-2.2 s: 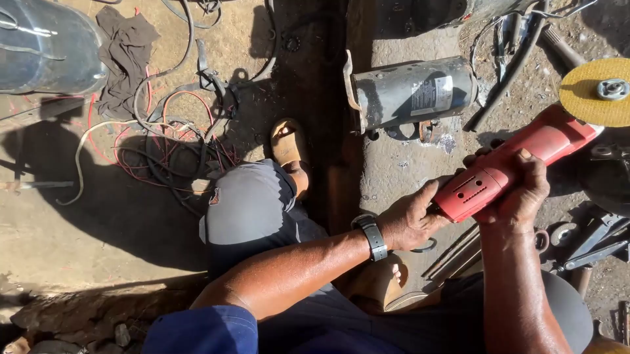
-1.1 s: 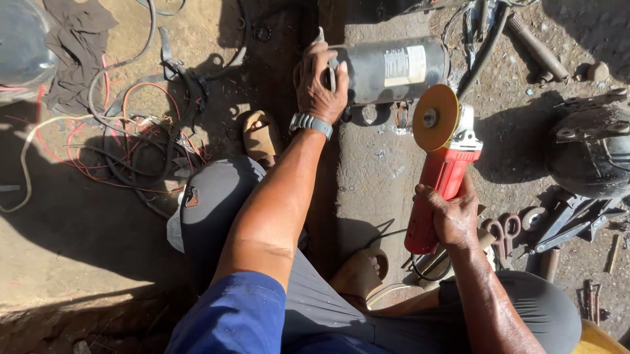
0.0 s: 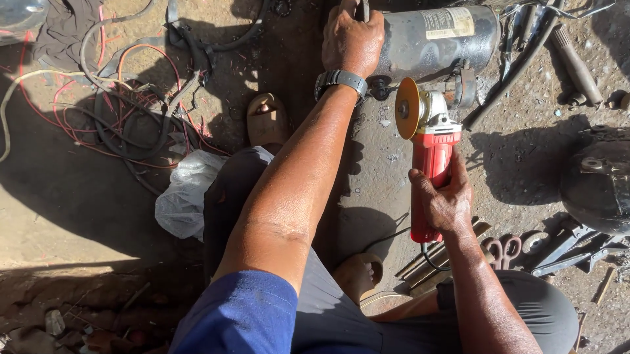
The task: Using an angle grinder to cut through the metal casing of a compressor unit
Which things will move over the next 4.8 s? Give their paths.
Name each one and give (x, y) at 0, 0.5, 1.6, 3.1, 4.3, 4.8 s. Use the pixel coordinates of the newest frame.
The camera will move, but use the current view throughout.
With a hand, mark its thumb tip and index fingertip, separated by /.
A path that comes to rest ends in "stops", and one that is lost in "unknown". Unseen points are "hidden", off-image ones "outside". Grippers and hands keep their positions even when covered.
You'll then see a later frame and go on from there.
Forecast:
red angle grinder with yellow disc: (433, 155) (432, 154) (438, 147) (446, 133) (449, 134) (448, 137)
left hand: (369, 12)/(361, 14) (373, 12)/(362, 26) (377, 7)/(364, 3) (375, 24)/(368, 15) (378, 38)/(371, 36) (375, 42)/(368, 39)
right hand: (416, 172)/(440, 142) (415, 171)/(435, 143) (421, 166)/(439, 141) (429, 155)/(448, 136) (432, 156)/(453, 137) (432, 161)/(452, 142)

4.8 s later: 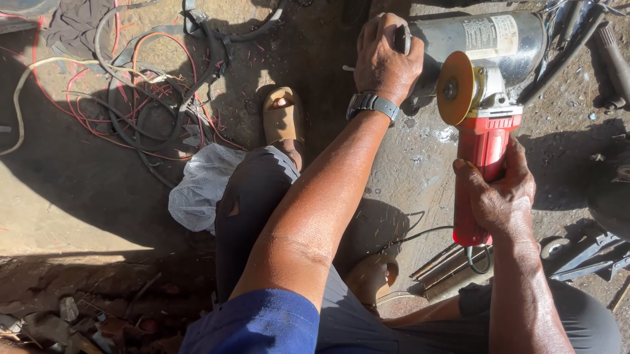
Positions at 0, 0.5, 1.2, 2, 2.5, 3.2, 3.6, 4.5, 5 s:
red angle grinder with yellow disc: (482, 143) (491, 121) (481, 177) (481, 162) (484, 160) (488, 149) (488, 147) (480, 160) (472, 165)
left hand: (408, 38)/(401, 35) (412, 43)/(403, 38) (402, 50)/(398, 44) (405, 48)/(398, 39) (404, 49)/(397, 38) (404, 48)/(399, 42) (405, 48)/(398, 41) (404, 44)/(397, 40) (408, 39)/(400, 34)
right hand: (463, 167)/(485, 147) (472, 146)/(491, 126) (465, 196)/(496, 168) (467, 183)/(493, 152) (467, 180)/(490, 148) (471, 170)/(496, 136) (471, 172)/(492, 141) (464, 182)/(488, 149) (458, 183)/(482, 152)

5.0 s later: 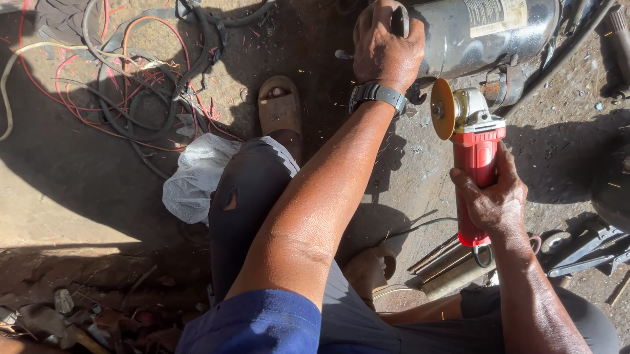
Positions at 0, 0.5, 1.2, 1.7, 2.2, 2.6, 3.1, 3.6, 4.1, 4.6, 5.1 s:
red angle grinder with yellow disc: (474, 155) (475, 155) (474, 160) (468, 151) (477, 143) (480, 141) (477, 140) (475, 143) stops
left hand: (409, 21)/(401, 15) (408, 21)/(400, 17) (409, 12)/outside (384, 24)/(402, 12) (412, 0)/outside (411, 12)/outside outside outside (394, 27)/(413, 5) (415, 0)/outside (395, 23)/(414, 7)

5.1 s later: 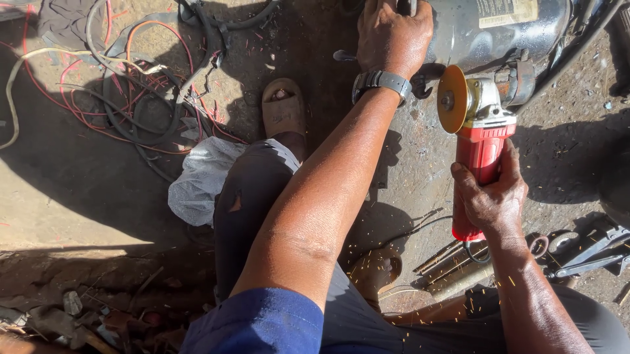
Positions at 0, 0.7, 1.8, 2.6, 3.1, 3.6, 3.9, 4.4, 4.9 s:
red angle grinder with yellow disc: (479, 149) (477, 150) (476, 147) (488, 148) (491, 148) (491, 147) (493, 145) (495, 146) (502, 138)
black cylindrical compressor with label: (489, 29) (491, 27) (491, 28) (490, 32) (487, 36) (486, 38) (486, 40) stops
left hand: (397, 25)/(416, 8) outside (399, 27)/(419, 9) (423, 12)/outside (420, 24)/(408, 13) (418, 28)/(407, 22) (418, 34)/(409, 25) (417, 42)/(412, 29) (415, 44)/(412, 33)
right hand: (460, 169)/(484, 151) (458, 169)/(483, 144) (457, 167)/(479, 143) (469, 170)/(491, 148) (471, 170)/(496, 145) (473, 170)/(497, 139) (474, 167)/(496, 146) (476, 169)/(500, 141) (483, 162)/(505, 137)

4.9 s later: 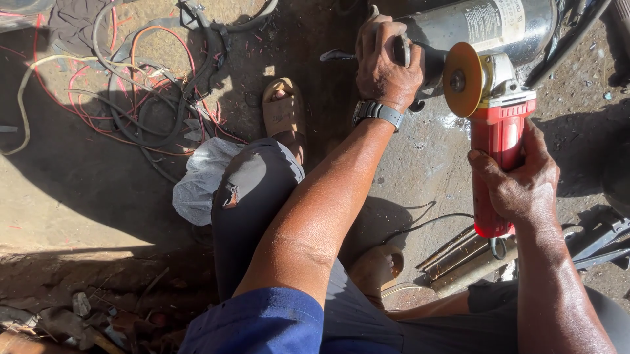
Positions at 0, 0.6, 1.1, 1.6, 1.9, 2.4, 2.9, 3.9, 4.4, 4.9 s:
right hand: (478, 157)/(499, 132) (479, 153)/(502, 125) (476, 160)/(497, 134) (475, 163)/(498, 131) (478, 155)/(501, 123) (478, 155)/(504, 119) (479, 155)/(502, 125) (475, 157)/(494, 130) stops

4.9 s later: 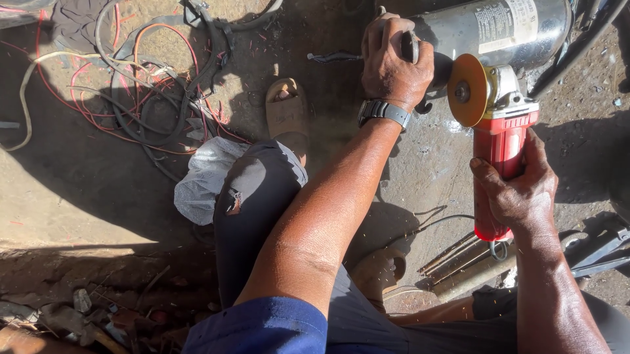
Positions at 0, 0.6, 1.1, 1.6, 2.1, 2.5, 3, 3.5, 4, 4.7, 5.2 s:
red angle grinder with yellow disc: (499, 141) (497, 143) (495, 149) (498, 136) (497, 136) (487, 148) (513, 170) (508, 176) (503, 181) (503, 173) (518, 163)
black cylindrical compressor with label: (489, 40) (489, 37) (490, 35) (489, 31) (490, 31) (490, 30) (484, 45) (478, 55) (486, 65) (487, 66) (487, 60)
left hand: (418, 42)/(412, 30) (418, 36)/(408, 27) (418, 29)/(407, 24) (417, 25)/(407, 19) (418, 25)/(408, 22) (422, 15)/outside (436, 59)/(417, 32) (430, 60)/(388, 19) (433, 81)/(399, 45) (431, 77)/(387, 48) (431, 76)/(387, 51)
right hand: (480, 166)/(506, 135) (478, 167)/(504, 136) (476, 170)/(507, 136) (478, 161)/(503, 135) (476, 161)/(502, 132) (469, 168)/(494, 140) (495, 191)/(532, 163) (493, 195)/(530, 163) (491, 198)/(509, 169) (490, 190)/(505, 161) (502, 181)/(525, 146)

